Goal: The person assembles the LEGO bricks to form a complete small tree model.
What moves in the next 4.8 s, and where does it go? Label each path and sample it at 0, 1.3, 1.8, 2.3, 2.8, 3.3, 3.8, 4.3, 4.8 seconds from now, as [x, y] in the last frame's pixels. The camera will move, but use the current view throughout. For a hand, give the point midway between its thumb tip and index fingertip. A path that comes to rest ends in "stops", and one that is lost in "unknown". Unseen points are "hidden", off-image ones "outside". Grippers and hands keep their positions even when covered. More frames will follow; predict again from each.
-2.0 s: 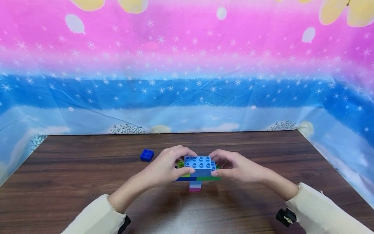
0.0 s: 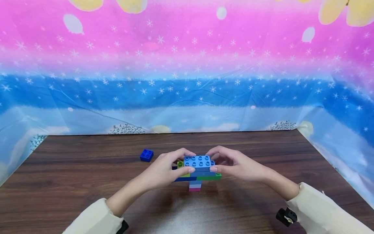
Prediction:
left hand: [192, 160] [192, 160] [192, 160] [189, 157] [164, 143] [147, 147] [147, 150] [146, 154] [150, 151]

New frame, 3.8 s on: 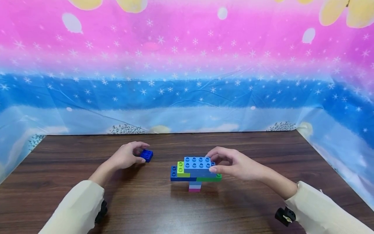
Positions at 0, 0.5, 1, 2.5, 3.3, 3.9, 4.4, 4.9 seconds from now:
dark blue square LEGO brick: [146, 155] [146, 158] [151, 154] [190, 153] [198, 159] stops
left hand: [146, 151] [145, 155] [150, 151] [186, 151] [195, 156] stops

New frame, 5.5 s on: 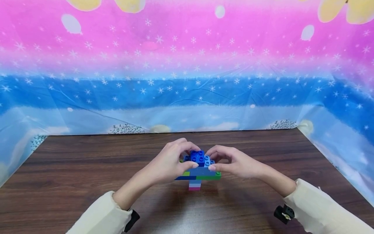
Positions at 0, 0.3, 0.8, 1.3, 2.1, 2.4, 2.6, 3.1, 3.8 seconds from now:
dark blue square LEGO brick: [198, 158] [198, 158] [198, 158] [198, 158] [198, 159] [198, 159] [198, 158] [195, 156] [196, 135]
multicolored LEGO tree model: [196, 173] [196, 173] [196, 173] [196, 173] [196, 173] [196, 173] [196, 173] [193, 171] [195, 156]
left hand: [195, 156] [195, 156] [195, 156] [195, 156] [195, 156] [193, 157] [189, 160] [175, 167] [176, 153]

